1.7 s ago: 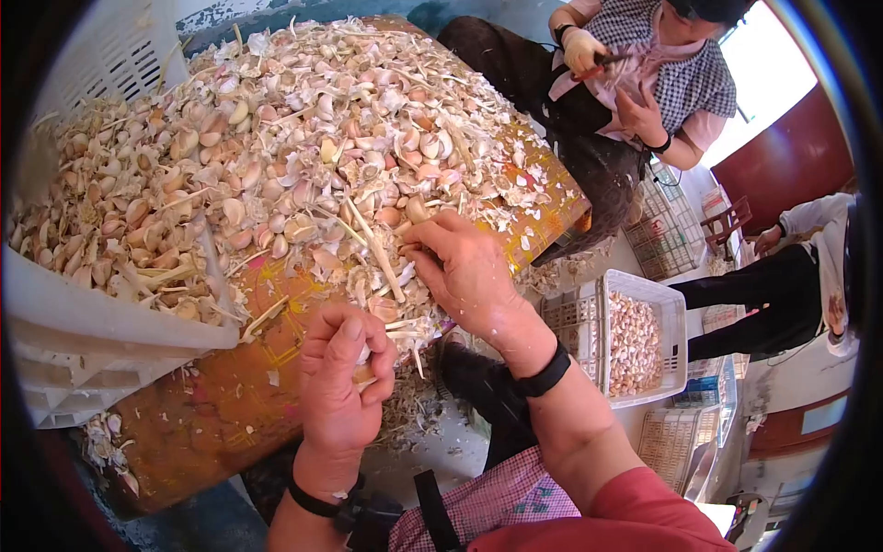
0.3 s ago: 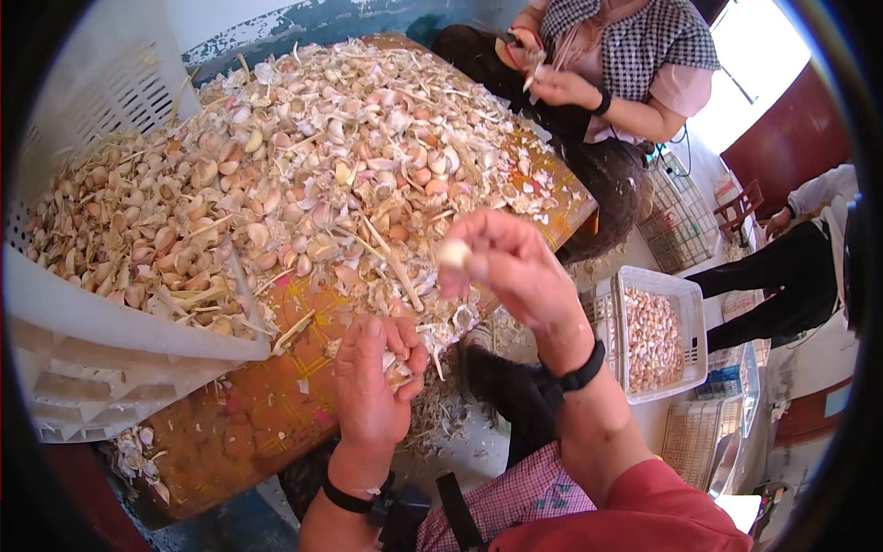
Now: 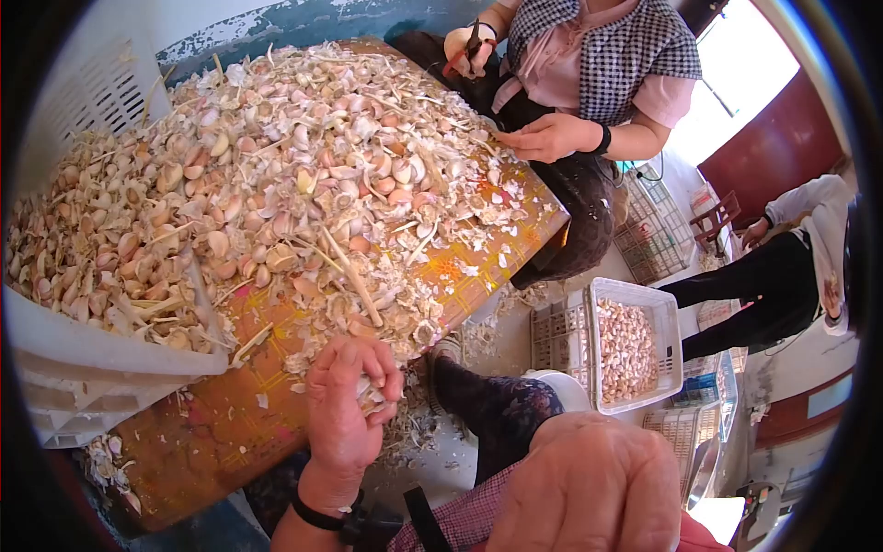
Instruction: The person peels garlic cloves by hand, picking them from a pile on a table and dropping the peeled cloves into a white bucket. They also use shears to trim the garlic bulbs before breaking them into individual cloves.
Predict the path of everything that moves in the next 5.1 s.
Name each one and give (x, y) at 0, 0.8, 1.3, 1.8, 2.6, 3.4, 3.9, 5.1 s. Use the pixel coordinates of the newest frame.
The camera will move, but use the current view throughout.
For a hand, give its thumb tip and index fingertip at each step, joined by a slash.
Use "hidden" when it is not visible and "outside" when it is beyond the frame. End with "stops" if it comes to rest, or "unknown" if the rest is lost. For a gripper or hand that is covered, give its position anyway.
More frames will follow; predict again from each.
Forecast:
handful of garlic cloves: (368, 395) (281, 375) (281, 375) (313, 385) (299, 375) (309, 365) (308, 367) (311, 359)
dry garlic stalk: (353, 277) (317, 325) (346, 382) (346, 382) (346, 382) (346, 382) (346, 382) hidden
left hand: (344, 342)/(367, 374) (240, 341)/(264, 346) (246, 345)/(266, 341) (287, 359)/(304, 358) (259, 338)/(285, 315) (274, 332)/(295, 315) (275, 331)/(292, 314) (257, 331)/(302, 304)
right hand: outside (349, 346)/(357, 327) (353, 280)/(340, 260) outside (376, 245)/(380, 242) (378, 245)/(380, 233) (547, 532)/(572, 514) (375, 245)/(373, 227)

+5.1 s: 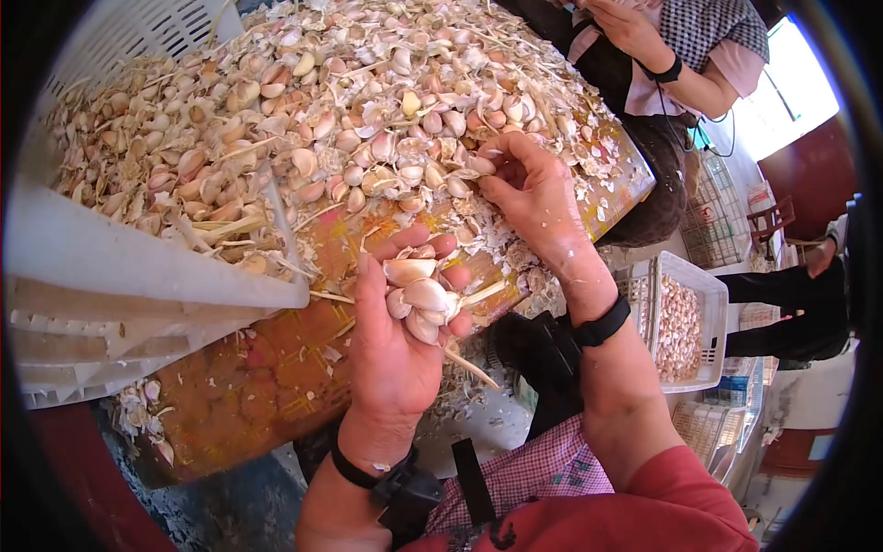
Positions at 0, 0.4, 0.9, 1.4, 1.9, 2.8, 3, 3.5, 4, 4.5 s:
handful of garlic cloves: (419, 294) (420, 287) (422, 292) (420, 290) (406, 292) (406, 294) (410, 294) (551, 311) (729, 352) hidden
left hand: (357, 259)/(414, 231) (366, 259)/(415, 224) (371, 257)/(418, 234) (367, 258)/(411, 233) (354, 257)/(394, 234) (356, 258)/(394, 234) (359, 259)/(395, 234) (546, 271)/(552, 253) (751, 384)/(753, 341) (585, 271)/(592, 258)
right hand: (485, 179)/(485, 160) (461, 294)/(453, 263) (647, 449)/(646, 429) (740, 534)/outside (488, 220)/(484, 207) (492, 200)/(488, 191) (502, 187)/(499, 179) (591, 263)/(576, 261) (727, 346)/(724, 340) (672, 204)/(663, 191)

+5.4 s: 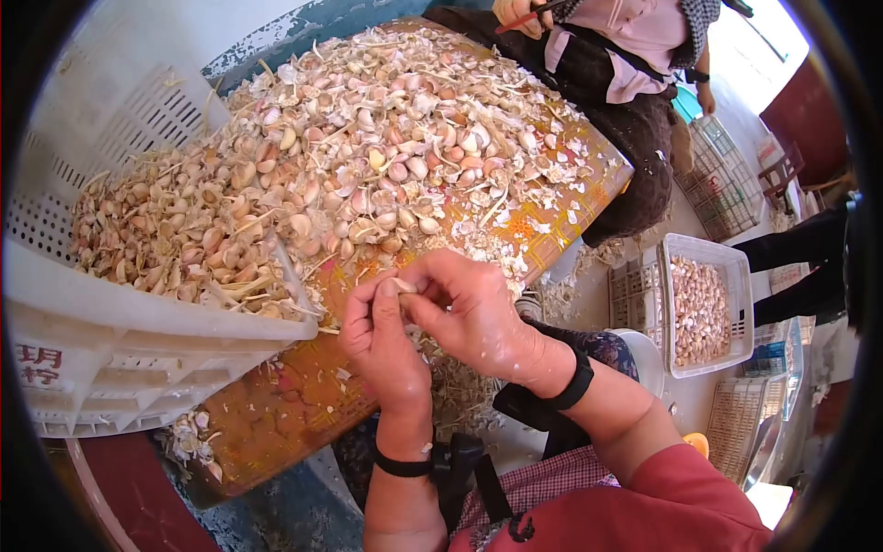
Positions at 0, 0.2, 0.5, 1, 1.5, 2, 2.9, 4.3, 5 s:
small handful of garlic cloves: (403, 286) (380, 320) hidden hidden hidden (338, 345) (335, 368) (634, 396) hidden
left hand: (381, 286)/(392, 275) (348, 289)/(371, 284) (374, 278)/(383, 269) (477, 445)/(503, 393) outside (303, 322)/(314, 301) (308, 331)/(328, 330) (632, 379)/(645, 375) (707, 442)/(726, 373)
right hand: (411, 296)/(418, 290) (406, 319)/(400, 312) (435, 230)/(434, 223) (423, 225)/(396, 209) (410, 245)/(404, 221) (402, 284)/(407, 268) (384, 300)/(373, 289) (690, 397)/(666, 383) (712, 378)/(701, 365)

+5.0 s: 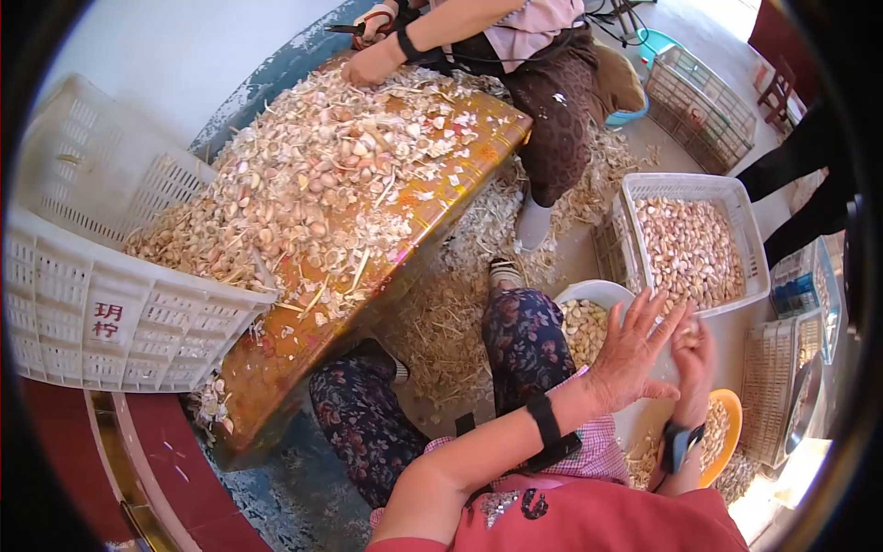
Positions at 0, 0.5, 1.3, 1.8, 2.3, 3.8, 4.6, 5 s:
left hand: (670, 393)/(675, 304) (376, 269)/(359, 254) (359, 274)/(345, 257) (338, 270)/(317, 242) (334, 276)/(327, 262) (283, 334)/(282, 325) (278, 398)/(265, 387) (289, 275)/(287, 264)
right hand: (698, 320)/(684, 306) (552, 167)/(548, 149) (339, 165)/(350, 146) (354, 246)/(338, 228) (364, 217)/(368, 205) (266, 327)/(272, 327) (231, 346)/(255, 366) (337, 224)/(333, 217)

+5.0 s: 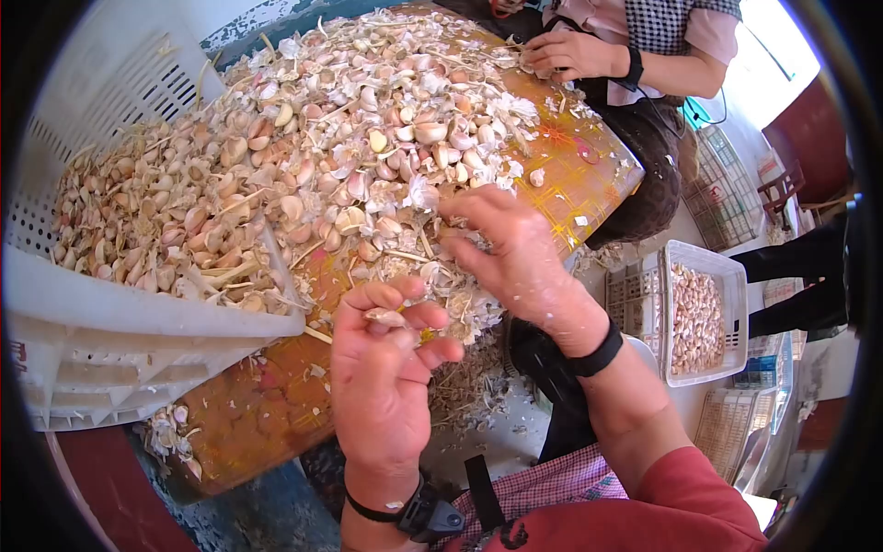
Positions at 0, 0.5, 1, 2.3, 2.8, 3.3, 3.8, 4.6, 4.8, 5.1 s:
handful of pinkish garlic cloves: (386, 319) (415, 320) (392, 341) hidden (378, 344) (437, 322) (399, 346) (445, 379) (437, 364) (421, 352)
garlic clove with papery skin: hidden hidden hidden hidden hidden hidden hidden (493, 369) (477, 351) (475, 307)
left hand: (397, 322)/(393, 297) (418, 309)/(449, 291) (363, 305)/(398, 334) (439, 323)/(437, 318) (350, 293)/(370, 314) (453, 311)/(445, 304) (366, 295)/(397, 312) (479, 370)/(465, 326) (487, 373)/(463, 328) (453, 332)/(445, 312)
right hand: (458, 235)/(457, 222) (436, 304)/(433, 288) (541, 441)/(527, 404) (475, 290)/(450, 291) (457, 225)/(454, 206) (468, 326)/(448, 303) (470, 264)/(480, 265) (503, 376)/(504, 359) (499, 357)/(493, 338) (465, 323)/(461, 296)

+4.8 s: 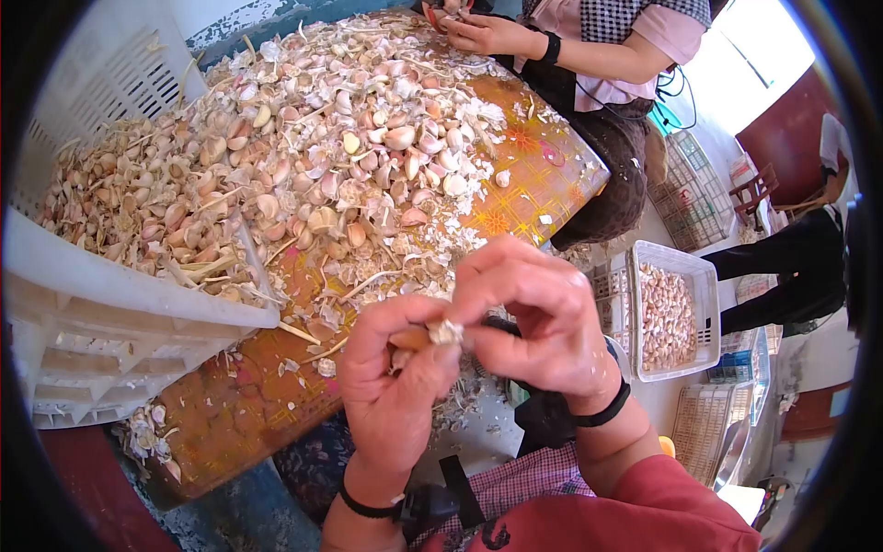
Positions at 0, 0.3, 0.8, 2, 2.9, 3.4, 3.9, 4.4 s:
handful of pinkish garlic cloves: (407, 346) (391, 336) (436, 347) hidden hidden (376, 333) (362, 336) (350, 334)
garlic clove with papery skin: (444, 333) (442, 294) hidden hidden hidden hidden hidden hidden
left hand: (454, 354)/(431, 312) (422, 318)/(413, 299) (421, 300)/(435, 289) outside (449, 371)/(472, 378) (341, 298)/(363, 291) (326, 303)/(344, 293) (316, 303)/(332, 307)
right hand: (465, 339)/(458, 318) (433, 310)/(429, 283) (432, 283)/(424, 245) (422, 223)/(417, 213) (463, 225)/(453, 231) (419, 219)/(409, 207) (433, 196)/(427, 184) (407, 194)/(415, 178)

